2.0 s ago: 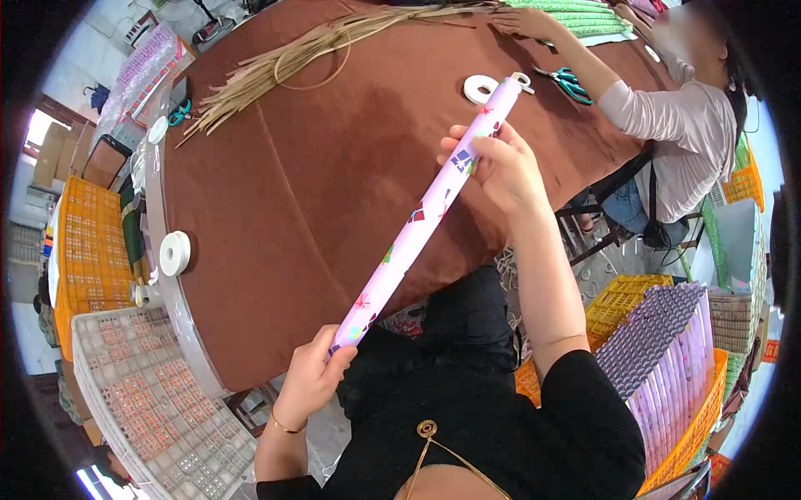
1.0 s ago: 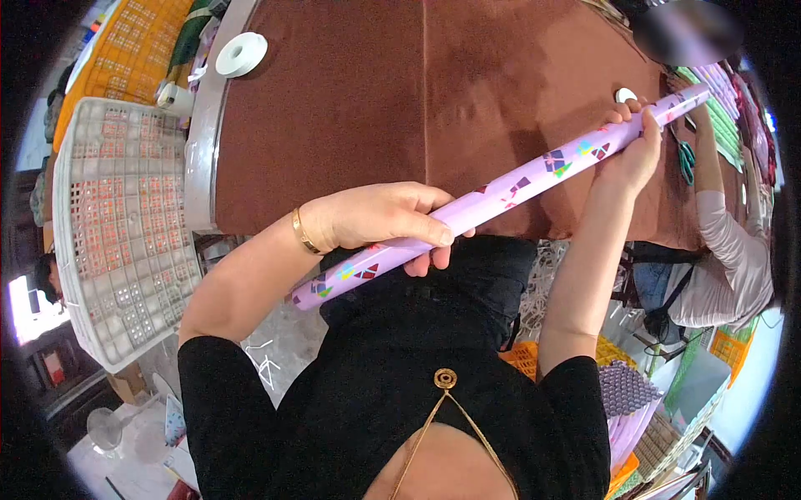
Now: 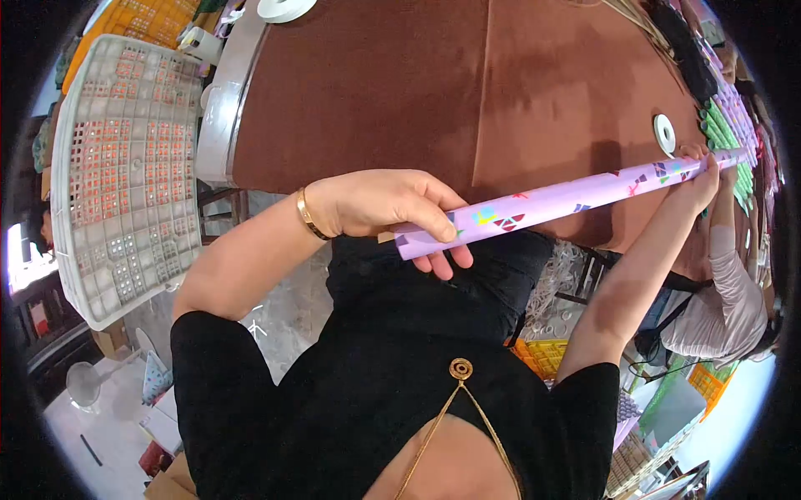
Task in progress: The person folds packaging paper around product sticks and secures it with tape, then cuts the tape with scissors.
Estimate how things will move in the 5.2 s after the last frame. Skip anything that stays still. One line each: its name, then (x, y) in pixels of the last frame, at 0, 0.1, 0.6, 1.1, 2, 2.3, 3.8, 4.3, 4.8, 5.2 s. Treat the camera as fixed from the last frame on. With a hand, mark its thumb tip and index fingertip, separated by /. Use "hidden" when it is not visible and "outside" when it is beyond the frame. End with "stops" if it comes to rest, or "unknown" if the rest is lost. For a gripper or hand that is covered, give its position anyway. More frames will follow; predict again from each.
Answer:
lilac gift wrap roll with stick inside: (588, 194) (589, 193) (602, 180) (585, 94) (586, 8) (558, 1) stops
lilac gift wrap roll with loose flap: hidden hidden hidden hidden hidden hidden (619, 378) (592, 109) (518, 152) (547, 171)
left hand: (458, 234)/(474, 231) (442, 239)/(475, 228) (366, 203)/(422, 139) (480, 120)/(487, 86) outside outside (553, 199)/(572, 178) (533, 170)/(544, 146) (454, 252)/(464, 228) (428, 164)/(454, 126)
right hand: (706, 153)/(702, 150) (706, 153)/(702, 151) (710, 164)/(706, 163) (686, 115)/(669, 102) (598, 425)/(598, 424) (551, 445)/(550, 444) (652, 291)/(663, 286) (301, 21)/outside (364, 151)/(348, 103) (622, 228)/(623, 187)

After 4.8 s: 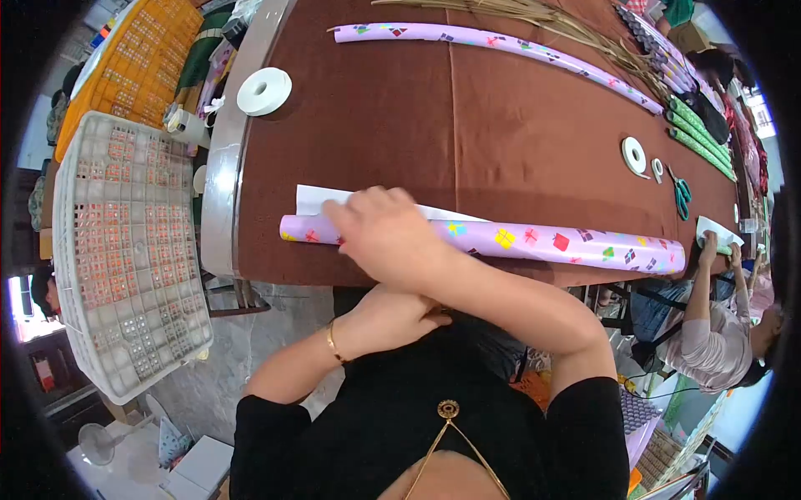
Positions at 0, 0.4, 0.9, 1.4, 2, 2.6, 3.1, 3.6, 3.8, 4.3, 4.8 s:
lilac gift wrap roll with loose flap: (482, 237) (513, 243) (553, 242) (541, 243) (540, 239) (562, 230) (516, 225) (472, 228) (472, 228) (439, 225) (402, 216)
white tape roll: (633, 155) (633, 155) (633, 155) (633, 155) (633, 155) (633, 155) (606, 116) (400, 165) (415, 178) (441, 172) (366, 162)
left hand: (442, 322)/(448, 299) (408, 252)/(426, 216) (374, 236)/(402, 208) (367, 240)/(392, 209) (368, 215)/(388, 199) (433, 243)/(441, 205) (441, 238)/(437, 194) (381, 171)/(406, 163) (385, 178)/(421, 183) (395, 215)/(365, 192) (362, 225)/(332, 192)
right hand: (350, 247)/(330, 206) (598, 266)/(593, 228) (602, 249)/(610, 209) (589, 265)/(592, 225) (598, 256)/(602, 244) (636, 189)/(642, 183) (599, 128)/(604, 123) (439, 200)/(428, 170) (465, 172)/(442, 162) (468, 131)/(412, 140) (365, 134)/(368, 172)

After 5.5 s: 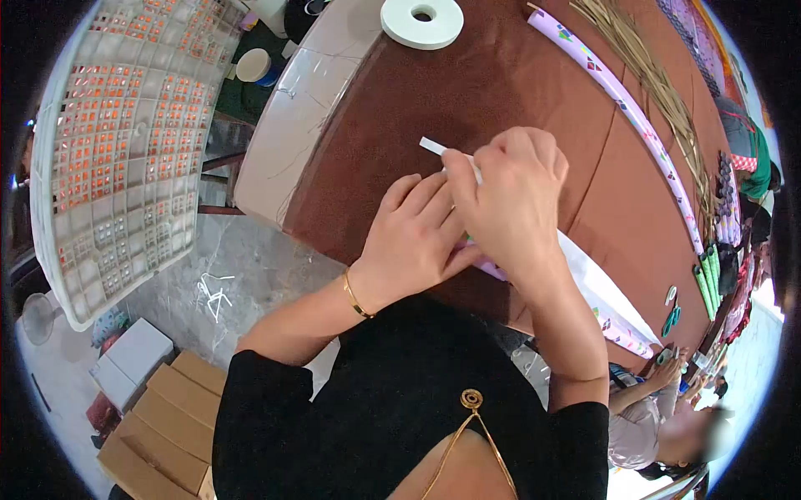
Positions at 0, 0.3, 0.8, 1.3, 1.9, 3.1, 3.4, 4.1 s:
lilac gift wrap roll with loose flap: (506, 272) (508, 265) (504, 260) (508, 256) (508, 256) (516, 254) (531, 259) (540, 256)
white tape roll: (482, 172) (493, 178) (498, 181) (505, 178) (507, 179) (536, 193) (569, 214) (576, 208)
left hand: (481, 247)/(474, 195) (486, 246)/(471, 190) (485, 246)/(467, 194) (481, 248)/(471, 196) (481, 246)/(473, 195) (483, 247)/(468, 197) (478, 249)/(467, 199) (479, 246)/(461, 183)
right hand: (457, 158)/(480, 163) (482, 170)/(502, 174) (485, 180)/(507, 182) (495, 181)/(511, 183) (492, 183)/(514, 188) (524, 199)/(544, 201) (552, 225)/(575, 226) (548, 225)/(581, 216)

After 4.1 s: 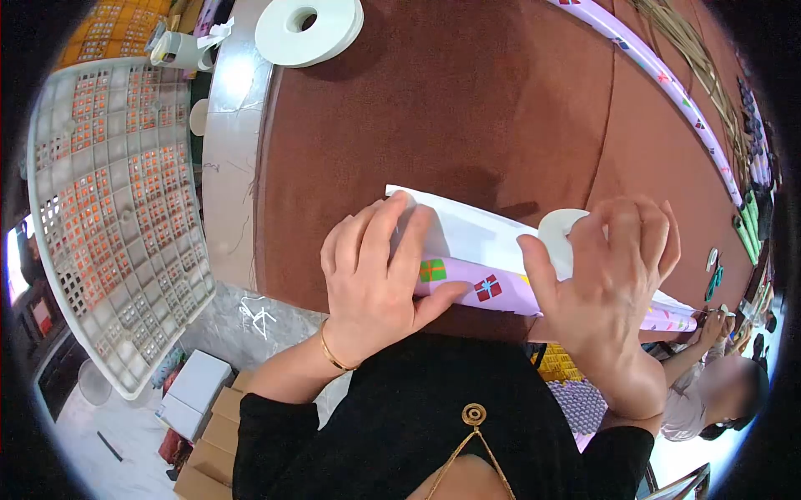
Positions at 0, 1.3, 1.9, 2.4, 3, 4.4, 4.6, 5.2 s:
lilac gift wrap roll with loose flap: (526, 295) (524, 296) (528, 297) (541, 298) (548, 298) stops
white tape roll: (564, 237) (551, 234) (559, 238) (633, 259) (628, 263) (614, 261) stops
left hand: (456, 282)/(415, 214) (453, 279)/(419, 206) (440, 273)/(467, 217) (463, 279)/(475, 220) (488, 289)/(492, 240) (504, 294)/(505, 247) (505, 297)/(506, 249) (504, 312)/(506, 247)
right hand: (538, 245)/(583, 228) (527, 237)/(567, 223) (546, 234)/(581, 227) (631, 251)/(650, 259) (623, 255)/(643, 255) (609, 255)/(632, 250) stops

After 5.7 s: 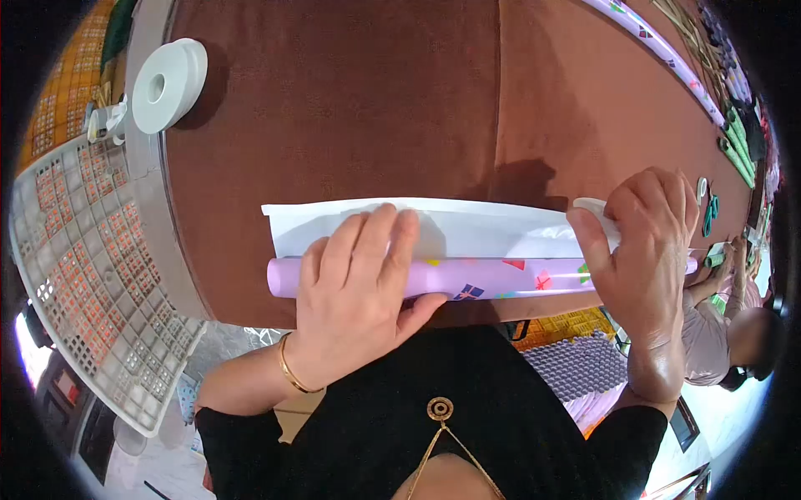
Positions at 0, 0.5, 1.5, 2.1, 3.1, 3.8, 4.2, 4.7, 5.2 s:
lilac gift wrap roll with loose flap: (488, 278) (489, 279) (488, 280) (487, 279) (485, 280) (478, 291) (473, 299) (481, 293) (494, 297)
white tape roll: (597, 216) (594, 222) (588, 220) (581, 221) (582, 222) (577, 229) (565, 235) (596, 241) (618, 241)
left hand: (427, 296)/(412, 219) (453, 309)/(449, 241) (455, 305)/(450, 236) (453, 304)/(449, 236) (451, 303)/(449, 241) (418, 297)/(428, 255) (431, 306)/(443, 262) (443, 303)/(453, 258) (460, 303)/(478, 266)
right hand: (578, 214)/(608, 209) (582, 220)/(607, 212) (575, 215)/(608, 207) (563, 215)/(600, 203) (568, 210)/(602, 202) (559, 220)/(596, 209) (538, 235)/(581, 221) (573, 243)/(613, 233) (597, 239)/(634, 235)

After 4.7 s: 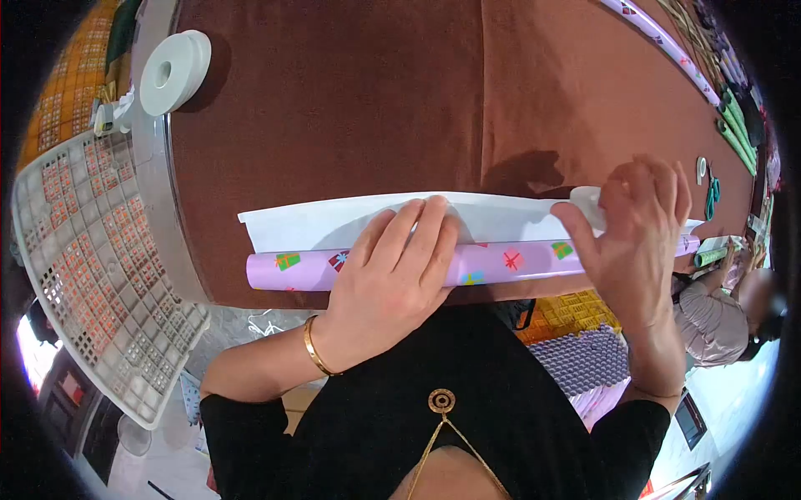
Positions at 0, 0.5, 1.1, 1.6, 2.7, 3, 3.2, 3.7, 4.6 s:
lilac gift wrap roll with loose flap: (476, 262) (486, 264) (490, 265) (491, 264) (493, 264) (491, 258) (489, 253) (534, 248) (529, 252)
white tape roll: (591, 205) (614, 203) (610, 209) (603, 206) (608, 201) (621, 154) (573, 80) (576, 92) (558, 85)
left hand: (438, 274)/(446, 226) (454, 272)/(471, 233) (480, 283)/(482, 236) (479, 285)/(485, 236) (479, 286)/(483, 234) (478, 288)/(485, 233) (478, 283)/(486, 231) (486, 259)/(490, 243) (538, 95)/(538, 80)
right hand: (568, 208)/(609, 198) (592, 202)/(630, 198) (586, 204)/(625, 199) (581, 203)/(620, 194) (586, 191)/(624, 187) (586, 145)/(634, 142) (508, 74)/(552, 56) (657, 110)/(660, 102) (708, 186)/(714, 179)

